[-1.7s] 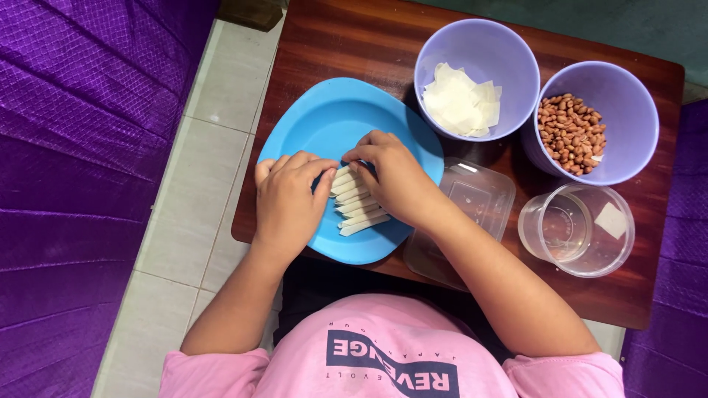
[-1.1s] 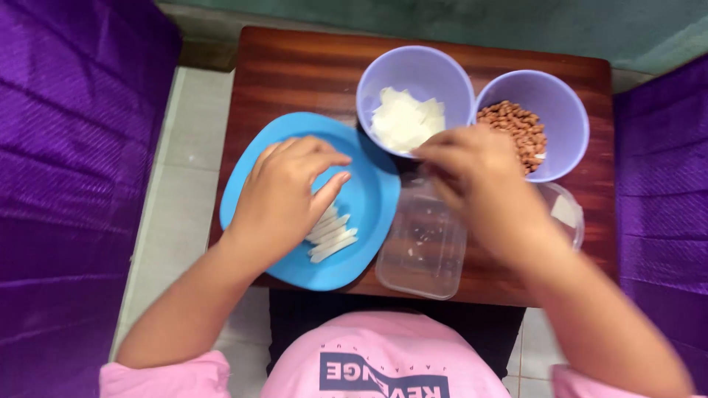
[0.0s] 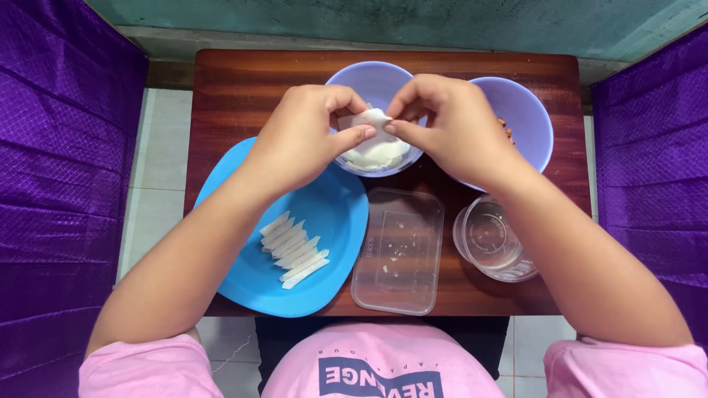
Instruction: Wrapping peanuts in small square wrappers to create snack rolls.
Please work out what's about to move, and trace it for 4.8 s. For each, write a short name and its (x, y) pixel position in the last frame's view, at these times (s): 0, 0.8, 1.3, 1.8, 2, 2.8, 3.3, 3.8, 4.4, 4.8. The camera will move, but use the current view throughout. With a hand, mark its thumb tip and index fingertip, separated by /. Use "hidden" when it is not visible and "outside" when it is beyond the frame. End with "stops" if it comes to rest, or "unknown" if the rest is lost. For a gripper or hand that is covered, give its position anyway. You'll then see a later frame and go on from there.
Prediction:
white square wrapper: (373, 124) (406, 256) (406, 266) (396, 251) stops
pinch of peanuts: hidden hidden hidden hidden hidden hidden hidden hidden (419, 301) (401, 270)
left hand: (367, 137)/(370, 126) (393, 261)/(393, 253) (381, 294)/(377, 261) (380, 292)/(385, 257) (382, 291)/(382, 265) (445, 124)/(447, 134) (452, 108)/(442, 125) (461, 106)/(453, 117) (391, 283)/(396, 274) (388, 274)/(388, 258)
right hand: (393, 131)/(389, 114) (420, 276)/(413, 267) (407, 297)/(408, 267) (396, 305)/(391, 263) (401, 307)/(398, 271) (522, 148)/(516, 133) (484, 126)/(476, 124) (467, 135)/(476, 128) (416, 301)/(421, 300) (403, 271)/(403, 266)

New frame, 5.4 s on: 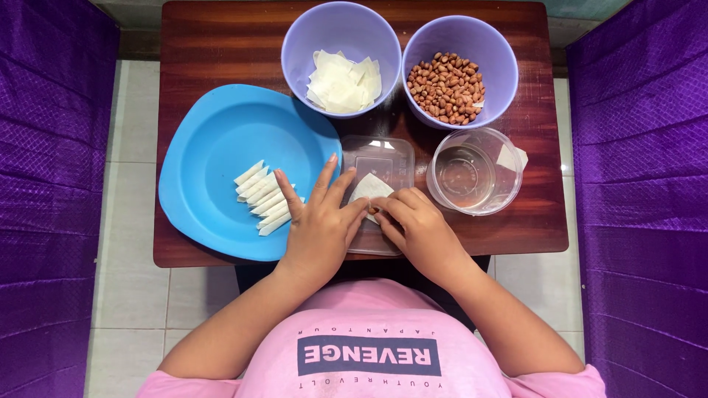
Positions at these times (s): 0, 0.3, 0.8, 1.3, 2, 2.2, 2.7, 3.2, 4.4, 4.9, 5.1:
left hand: (366, 211)/(365, 203) (366, 209)/(364, 196) (368, 220)/(366, 209) (367, 219)/(365, 209) (366, 214)/(362, 212) (365, 214)/(362, 214) (371, 217)/(369, 217) (372, 215)/(368, 211) (369, 223)/(367, 216) stops

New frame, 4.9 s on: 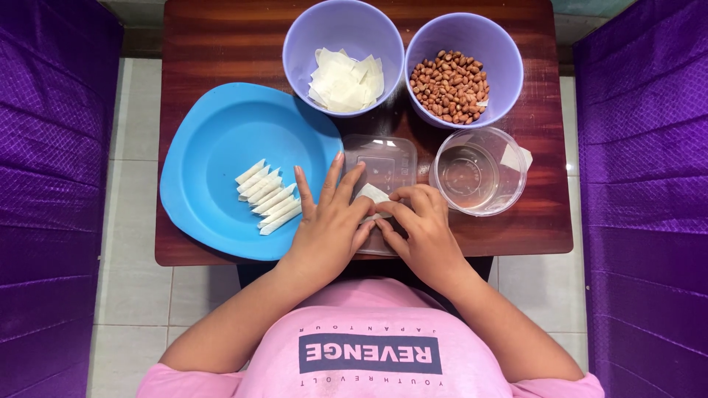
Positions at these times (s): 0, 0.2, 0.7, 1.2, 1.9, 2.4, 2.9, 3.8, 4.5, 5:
white square wrapper: (373, 198) (372, 199) (371, 199) (372, 196) (372, 210) (373, 210) (370, 213) (372, 209) stops
right hand: (380, 221)/(378, 210) (381, 222)/(379, 213) (379, 218)/(381, 214) (378, 214)/(375, 206) (376, 222)/(379, 217) (377, 226)/(377, 213) (375, 224)/(376, 216) (377, 221)/(375, 212) (377, 215)/(376, 207) (393, 247)/(386, 231)

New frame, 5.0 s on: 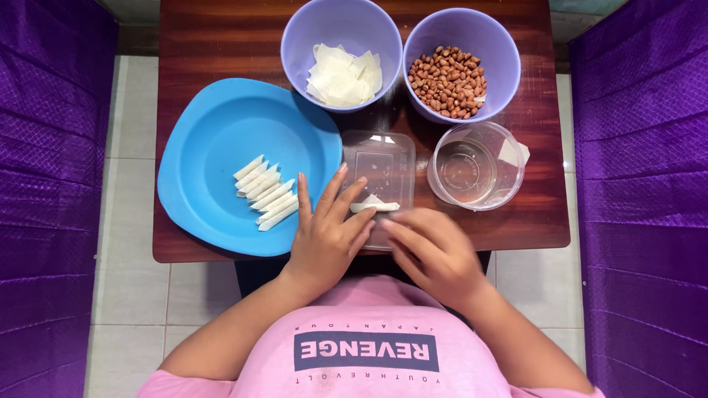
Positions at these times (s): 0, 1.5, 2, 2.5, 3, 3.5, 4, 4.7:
left hand: (376, 219)/(373, 212) (374, 223)/(373, 208) (374, 224)/(375, 211) (372, 226)/(374, 213) (374, 225)/(375, 209) (373, 224)/(373, 207) (367, 213)/(366, 201) (374, 201)/(370, 193)
right hand: (392, 243)/(385, 226) (389, 218)/(371, 200) (451, 217)/(447, 186) (463, 210)/(467, 208) (394, 226)/(377, 204) (385, 220)/(371, 199) (376, 205)/(376, 198) (378, 202)/(379, 194)

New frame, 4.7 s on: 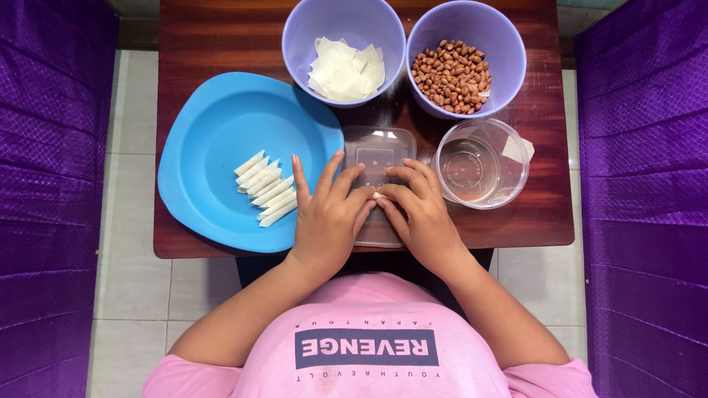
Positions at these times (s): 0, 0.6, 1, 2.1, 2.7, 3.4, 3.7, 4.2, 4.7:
white square wrapper: (376, 196) (376, 220) (371, 232) (282, 208) (237, 157) (242, 160) (243, 159) hidden hidden
left hand: (375, 198)/(371, 190) (376, 225)/(370, 219) (378, 238)/(376, 239) (287, 217)/(286, 195) (233, 164)/(232, 157) (232, 163)/(236, 157) (235, 165)/(238, 162) (236, 133)/(234, 120) (310, 51)/(318, 67)
right hand: (379, 199)/(380, 191) (392, 226)/(389, 205) (382, 243)/(376, 230) (289, 211)/(288, 202) (236, 156)/(236, 151) (246, 159)/(245, 156) (247, 157)/(244, 153) (371, 93)/(358, 77) (346, 73)/(348, 63)

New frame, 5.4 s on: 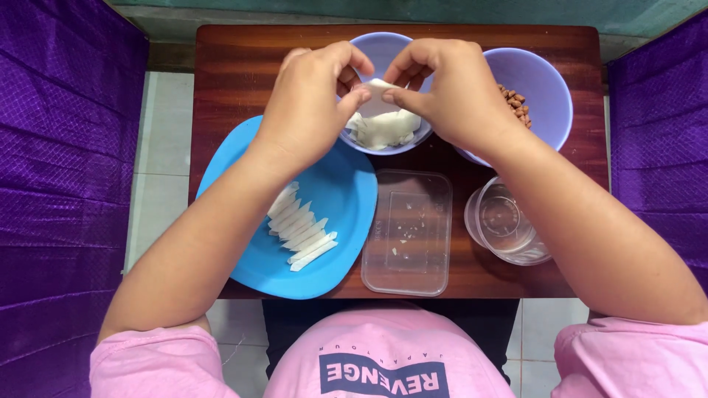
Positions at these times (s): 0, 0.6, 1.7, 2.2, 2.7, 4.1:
white square wrapper: (376, 96) (386, 99) (409, 257) (408, 247) (412, 240) (414, 243)
left hand: (368, 94)/(368, 76) (374, 92)/(376, 87) (398, 285)/(392, 275) (399, 299)/(385, 283) (433, 297)/(421, 290) (468, 107)/(467, 131)
right hand: (384, 97)/(387, 90) (401, 89)/(398, 86) (423, 288)/(424, 281) (419, 266)/(419, 251) (422, 263)/(421, 247) (514, 134)/(504, 129)

